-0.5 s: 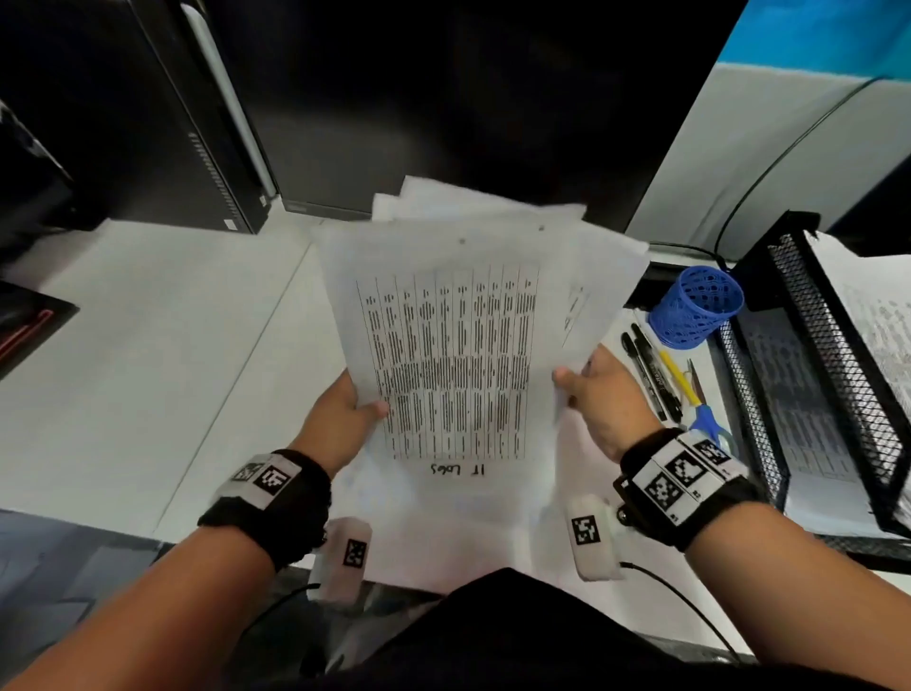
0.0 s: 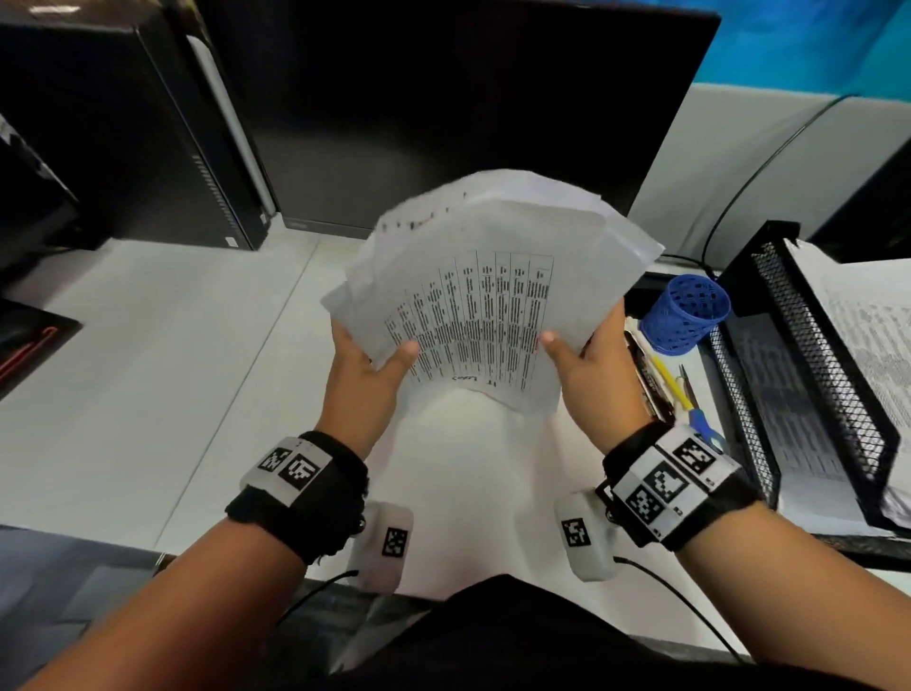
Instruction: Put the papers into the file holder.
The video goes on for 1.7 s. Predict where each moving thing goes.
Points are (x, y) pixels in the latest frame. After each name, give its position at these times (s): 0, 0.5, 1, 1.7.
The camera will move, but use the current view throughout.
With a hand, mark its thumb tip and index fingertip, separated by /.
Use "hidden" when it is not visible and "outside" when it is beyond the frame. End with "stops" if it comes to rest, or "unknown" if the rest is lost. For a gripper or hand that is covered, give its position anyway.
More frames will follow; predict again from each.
stack of printed white papers: (481, 292) (500, 311) (488, 326) (498, 291)
left hand: (410, 340)/(377, 291) (433, 315)/(395, 262) (422, 329)/(406, 297) (403, 300)/(406, 285)
right hand: (545, 332)/(580, 277) (590, 264)/(642, 215) (620, 226)/(616, 213) (579, 303)/(597, 275)

